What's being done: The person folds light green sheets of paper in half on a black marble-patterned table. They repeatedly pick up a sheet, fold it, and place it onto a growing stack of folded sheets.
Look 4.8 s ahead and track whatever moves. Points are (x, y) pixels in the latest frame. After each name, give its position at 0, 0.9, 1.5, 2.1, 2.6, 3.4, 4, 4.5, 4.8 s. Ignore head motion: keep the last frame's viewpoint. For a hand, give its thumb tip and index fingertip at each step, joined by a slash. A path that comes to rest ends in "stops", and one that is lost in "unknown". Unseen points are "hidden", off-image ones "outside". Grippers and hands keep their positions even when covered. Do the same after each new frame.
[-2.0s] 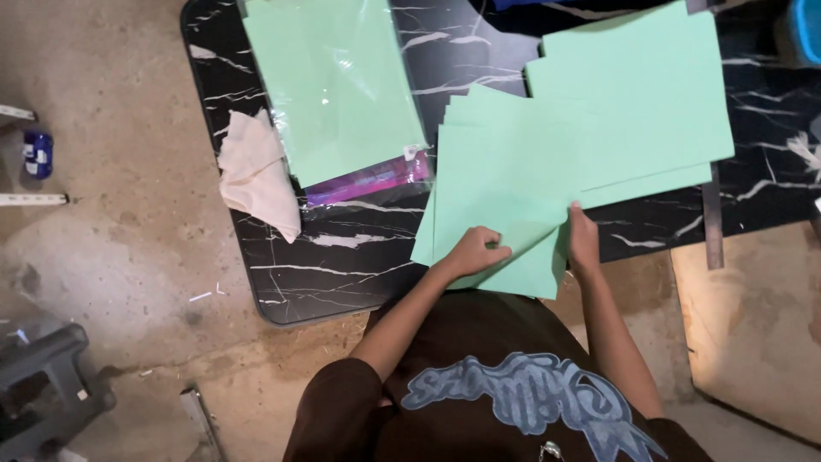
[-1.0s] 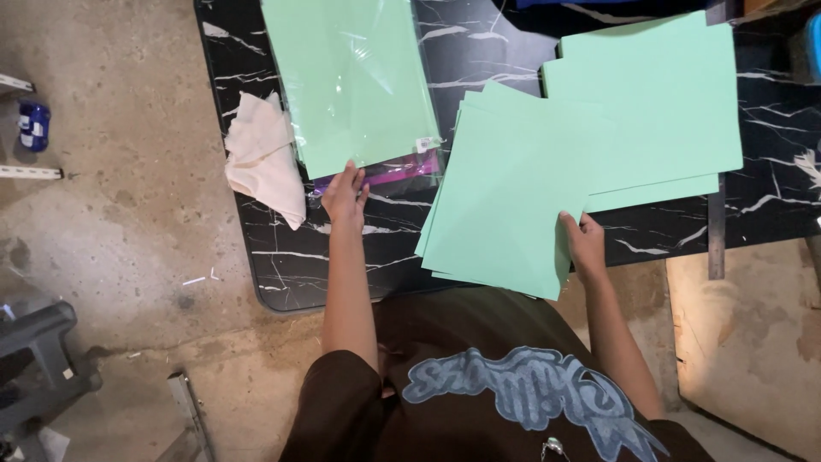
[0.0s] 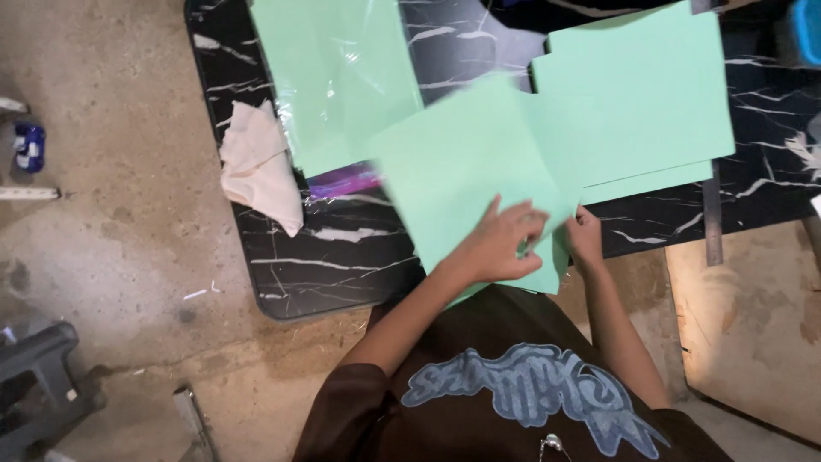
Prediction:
stack of light green sheets: (539, 205) (505, 189) (504, 188) (508, 185) (494, 256) (504, 181) stops
light green paper sheet: (468, 180) (505, 185) hidden hidden hidden hidden hidden hidden hidden
light green paper sheet: hidden hidden (346, 82) (348, 193) (505, 161) (507, 181) hidden hidden hidden
left hand: (532, 257)/(521, 244) (403, 177)/(401, 178) (349, 159)/(352, 173) (299, 221)/(292, 207) (522, 235)/(520, 230) (513, 276)/(507, 261) (339, 151)/(353, 168) (345, 170)/(342, 166) (345, 177)/(343, 176)
right hand: (562, 210)/(556, 208) (561, 204)/(555, 214) (561, 204)/(553, 216) (566, 202)/(555, 211) (559, 213)/(554, 206) (596, 196)/(562, 199) (552, 214)/(554, 212) (552, 210)/(551, 212) (551, 203)/(551, 209)

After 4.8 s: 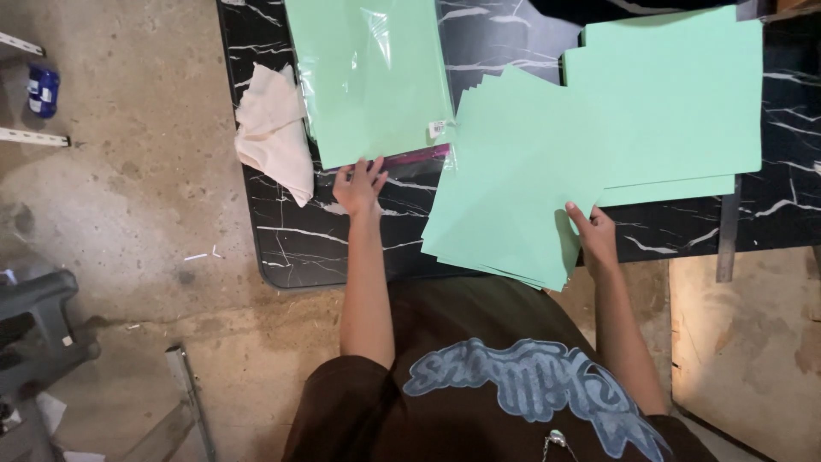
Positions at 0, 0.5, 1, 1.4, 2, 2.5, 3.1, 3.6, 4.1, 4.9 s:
stack of light green sheets: (516, 180) (513, 184) (510, 205) (519, 193) (657, 130) (590, 140) (567, 139) (590, 145) (562, 162) (570, 153)
light green paper sheet: (372, 80) (362, 218) (571, 169) (528, 187) hidden hidden hidden hidden hidden hidden
left hand: (361, 160)/(359, 159) (303, 216)/(296, 214) (531, 254)/(530, 246) (515, 261)/(517, 252) (524, 136)/(519, 142) (505, 156)/(500, 140) (487, 184)/(473, 168) (496, 168)/(487, 147) (470, 174)/(463, 147) (435, 187)/(464, 121)
right hand: (567, 204)/(566, 210) (562, 211)/(565, 207) (578, 216)/(574, 203) (584, 203)/(569, 204) (681, 201)/(688, 182) (619, 156)/(629, 131) (603, 174)/(611, 157) (621, 167)/(629, 148) (607, 169)/(617, 151) (623, 176)/(654, 111)

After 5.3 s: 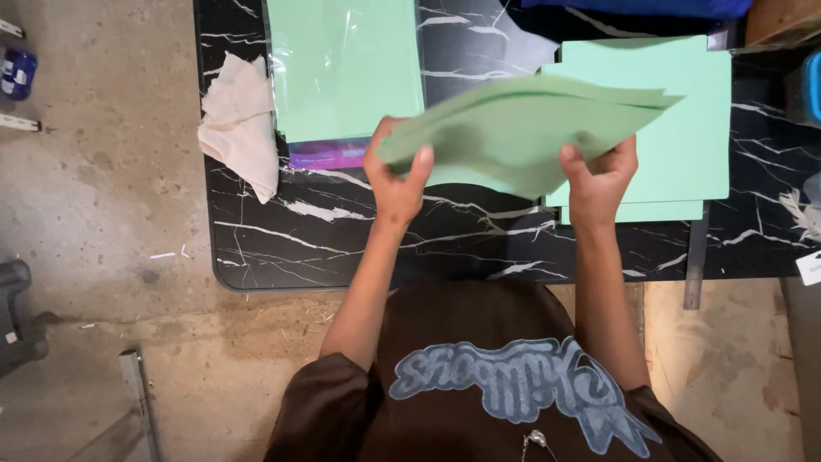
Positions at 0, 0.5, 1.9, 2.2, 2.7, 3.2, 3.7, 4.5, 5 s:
stack of light green sheets: (513, 132) (504, 177) (510, 177) (509, 178) (536, 154) (538, 168) (524, 178) (467, 183) (449, 173)
left hand: (430, 150)/(419, 136) (412, 154)/(388, 128) (412, 157)/(402, 143) (396, 164)/(401, 159) (465, 183)/(446, 160) (455, 178)/(453, 160) (439, 194)/(441, 185) (407, 187)/(399, 169) (397, 177)/(396, 166)
right hand: (566, 150)/(596, 118) (645, 178)/(624, 122) (632, 158)/(603, 142) (641, 164)/(622, 144) (585, 172)/(621, 147) (554, 186)/(562, 173) (531, 192)/(536, 183) (501, 208)/(513, 199) (457, 111)/(460, 87)

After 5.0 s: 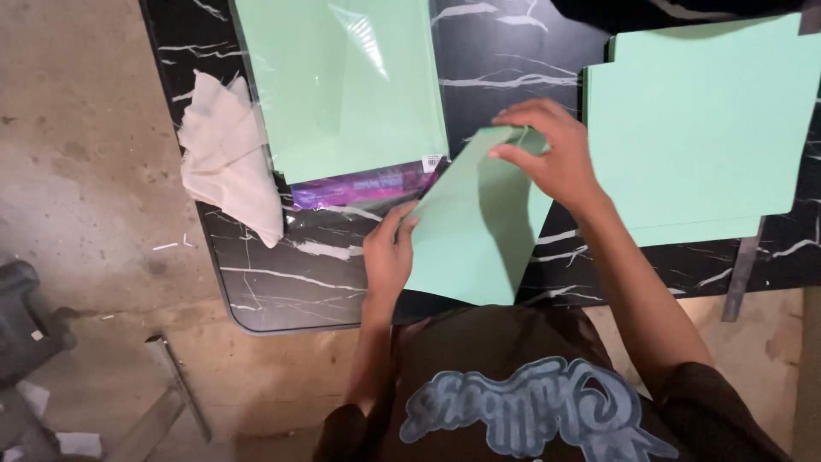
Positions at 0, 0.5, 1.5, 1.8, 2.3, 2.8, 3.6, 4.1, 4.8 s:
stack of light green sheets: (475, 225) (467, 203) (470, 212) (467, 214) (477, 227) (475, 227) (468, 229) (473, 216) (471, 229)
left hand: (412, 218)/(412, 204) (443, 147)/(419, 115) (419, 138)/(415, 103) (424, 139)/(407, 130) (437, 151)/(427, 140) (421, 155)/(428, 143) (442, 169)/(449, 151) (446, 137)/(428, 119) (448, 162)/(447, 152)
right hand: (491, 153)/(498, 122) (486, 122)/(488, 114) (509, 190)/(506, 180) (522, 180)/(505, 169) (506, 180)/(507, 171) (504, 183)/(507, 177) (478, 170)/(475, 159) (497, 209)/(495, 201) (499, 169)/(493, 158)

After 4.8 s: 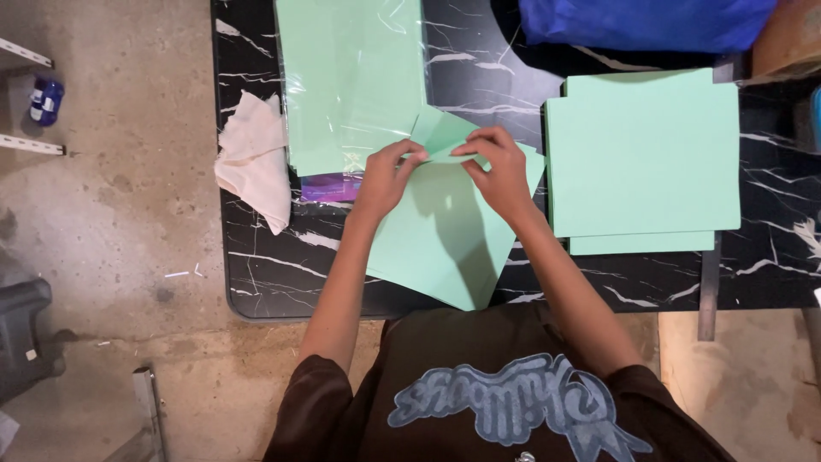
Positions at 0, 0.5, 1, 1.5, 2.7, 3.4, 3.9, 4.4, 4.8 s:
left hand: (424, 157)/(423, 150) (429, 169)/(425, 142) (422, 177)/(427, 145) (431, 161)/(424, 139) (413, 156)/(415, 107) (420, 150)/(409, 143) (409, 153)/(417, 139) (429, 154)/(413, 151) (413, 158)/(411, 158)
right hand: (465, 162)/(458, 149) (468, 161)/(475, 118) (470, 166)/(473, 131) (479, 190)/(471, 176) (459, 153)/(461, 111) (460, 174)/(466, 163) (448, 161)/(443, 119) (472, 186)/(469, 175) (452, 166)/(450, 118)

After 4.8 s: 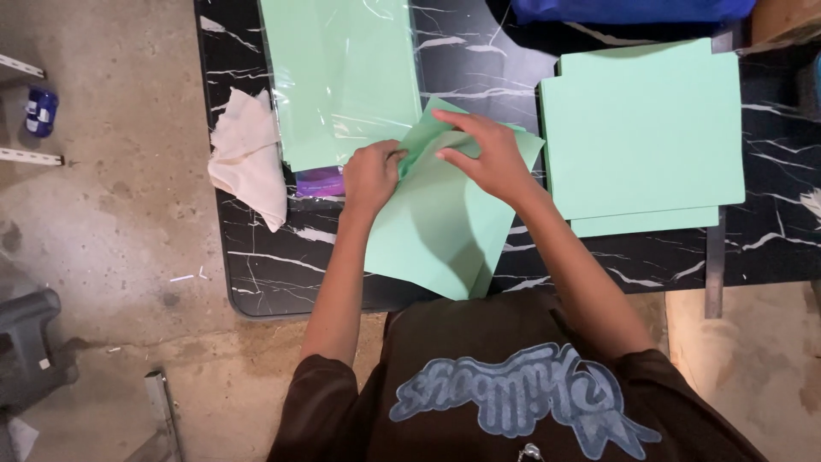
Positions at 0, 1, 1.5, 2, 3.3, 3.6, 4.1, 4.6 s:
left hand: (401, 152)/(399, 152) (403, 161)/(406, 152) (413, 142)/(404, 133) (399, 157)/(399, 111) (394, 163)/(400, 136) (401, 151)/(404, 136) (400, 151)/(400, 129) (392, 163)/(387, 116)
right hand: (439, 158)/(434, 109) (447, 153)/(450, 111) (461, 175)/(460, 163) (432, 139)/(429, 103) (431, 147)/(425, 113) (443, 162)/(445, 153) (450, 173)/(457, 164) (428, 155)/(417, 124)

